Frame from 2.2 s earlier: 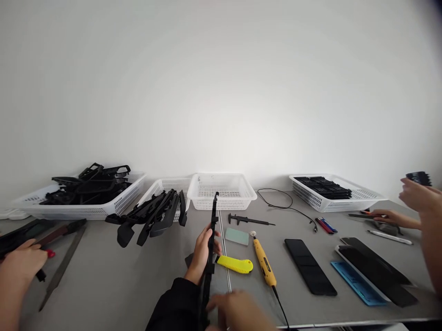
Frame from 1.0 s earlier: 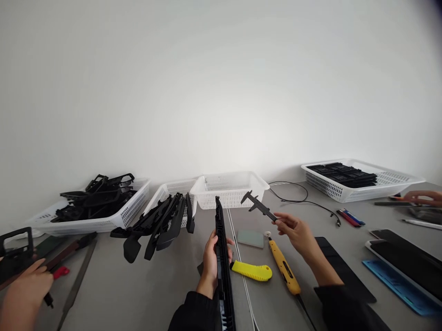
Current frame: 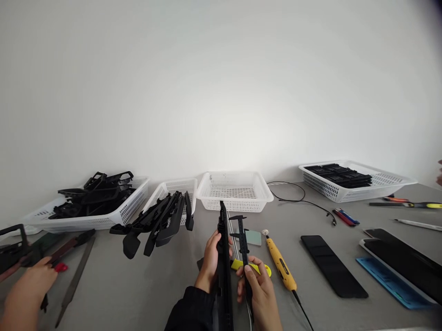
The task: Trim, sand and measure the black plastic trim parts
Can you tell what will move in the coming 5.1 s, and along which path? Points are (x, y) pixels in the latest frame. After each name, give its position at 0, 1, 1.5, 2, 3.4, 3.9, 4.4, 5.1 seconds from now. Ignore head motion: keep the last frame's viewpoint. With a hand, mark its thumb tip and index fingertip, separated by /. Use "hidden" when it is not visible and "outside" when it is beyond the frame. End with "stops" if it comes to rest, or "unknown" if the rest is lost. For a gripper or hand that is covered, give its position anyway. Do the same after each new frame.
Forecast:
black vernier caliper: (244, 253) (243, 258) (242, 258) (243, 259) (243, 256) (244, 255) (239, 258) (244, 262)
right hand: (247, 264)/(246, 260) (246, 267)/(248, 257) (245, 268)/(244, 255) (245, 268)/(246, 253) (242, 265)/(240, 262) (244, 266)/(243, 256) (236, 269)/(239, 255) (236, 270)/(245, 252)

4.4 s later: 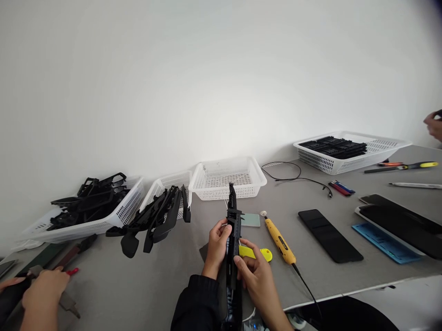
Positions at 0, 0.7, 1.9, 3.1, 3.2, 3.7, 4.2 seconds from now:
left hand: (231, 224)/(231, 222) (230, 224)/(230, 223) (232, 224)/(232, 226) (225, 220)/(227, 230) (225, 220)/(228, 226) (225, 221)/(222, 210) (223, 220)/(219, 211)

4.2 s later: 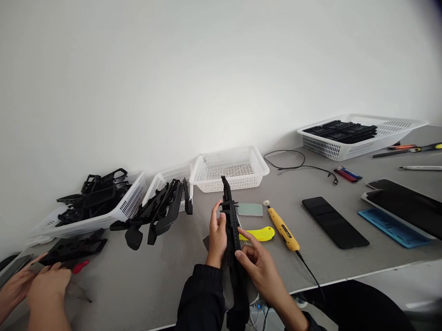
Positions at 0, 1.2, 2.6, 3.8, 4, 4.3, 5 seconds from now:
long black plastic trim part: (232, 243) (232, 236) (226, 210) (221, 203) stops
left hand: (224, 211)/(221, 202) (229, 213)/(229, 206) (223, 215)/(225, 203) (215, 209)/(229, 208) (210, 209)/(231, 209) (208, 210)/(226, 207) (208, 210)/(226, 207)
right hand: (237, 248)/(235, 229) (241, 241)/(244, 223) (233, 251)/(235, 229) (238, 252)/(235, 229) (237, 256)/(234, 228) stops

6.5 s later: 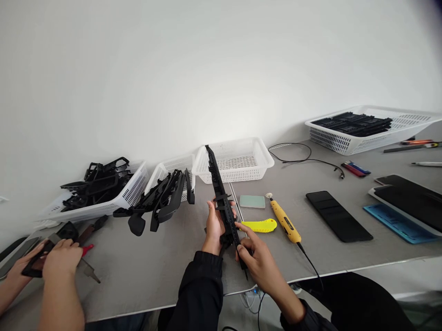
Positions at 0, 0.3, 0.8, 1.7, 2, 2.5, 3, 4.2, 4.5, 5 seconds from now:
long black plastic trim part: (219, 193) (219, 193) (219, 193) (219, 194) (221, 193) (221, 193) (211, 196) (218, 199) (238, 185) (263, 167)
black vernier caliper: (233, 229) (233, 228) (233, 228) (234, 229) (234, 229) (236, 230) (244, 229) (237, 232) stops
left hand: (209, 199)/(224, 197) (209, 199)/(224, 198) (209, 198)/(224, 197) (209, 198)/(224, 197) (211, 198)/(225, 196) (214, 198)/(226, 199) (213, 201)/(217, 198) (212, 204)/(213, 197) (233, 199)/(233, 191) (245, 172)/(246, 167)
right hand: (239, 246)/(233, 225) (239, 245)/(233, 223) (239, 246)/(233, 223) (239, 246)/(234, 224) (238, 247)/(237, 220) (240, 241)/(240, 231) (241, 235)/(241, 228) (230, 243)/(230, 228) (244, 231)/(240, 220) (263, 169)/(265, 176)

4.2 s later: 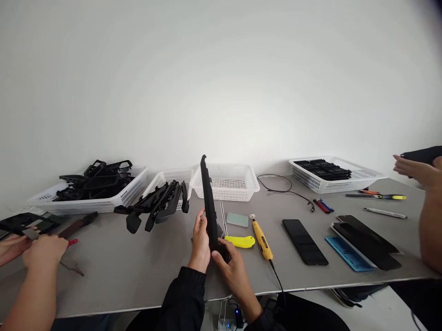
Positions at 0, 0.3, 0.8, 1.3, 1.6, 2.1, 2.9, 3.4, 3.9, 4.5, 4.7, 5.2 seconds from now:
long black plastic trim part: (210, 211) (228, 202) (249, 192) (245, 183) (248, 185) stops
long black plastic trim part: (184, 197) (184, 197) (184, 197) (184, 197) (184, 197) (184, 196) (247, 226) (242, 244) (238, 243) (226, 239) (227, 241) (236, 244)
left hand: (205, 214)/(206, 209) (223, 212)/(224, 206) (236, 192)/(237, 188) (227, 195)/(231, 185) (227, 202)/(227, 194) (185, 201)/(185, 201) (212, 263)/(214, 253) (189, 247)/(190, 239) (203, 247)/(204, 242) (181, 248)/(192, 237) (177, 249)/(195, 237) (184, 248)/(195, 241)
right hand: (214, 251)/(216, 240) (227, 240)/(226, 232) (250, 191)/(251, 198) (249, 181)/(251, 188) (257, 187)/(254, 192) (225, 247)/(221, 248) (229, 252)/(223, 254) (232, 248)/(232, 261) (235, 245)/(231, 253) (245, 240)/(241, 249) (248, 239)/(242, 247) (249, 244)/(246, 237)

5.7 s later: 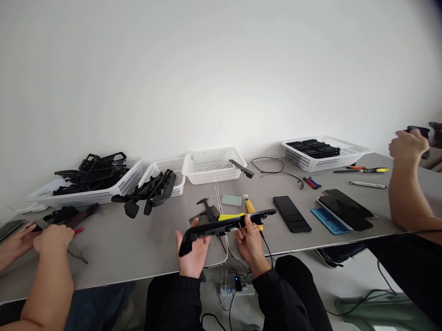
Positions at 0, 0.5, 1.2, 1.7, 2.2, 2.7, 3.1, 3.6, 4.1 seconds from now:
black vernier caliper: (211, 218) (211, 218) (214, 220) (222, 207) (212, 211) (214, 220) (215, 222) (217, 218) (231, 214)
long black plastic trim part: (225, 225) (220, 261) (213, 264) (213, 262) (209, 259) (207, 262) stops
left hand: (178, 228)/(195, 220) (216, 228)/(217, 222) (207, 223)/(205, 215) (213, 226)/(211, 216) (206, 227)/(206, 219) (194, 224)/(202, 218) (186, 221)/(209, 222) (192, 221)/(210, 224) (205, 220)/(221, 224)
right hand: (245, 214)/(247, 231) (211, 231)/(216, 231) (215, 230)/(217, 229) (228, 221)/(228, 225) (222, 227)/(221, 230) (232, 226)/(227, 225) (235, 225)/(229, 223) (224, 227)/(222, 225) (225, 217)/(224, 227)

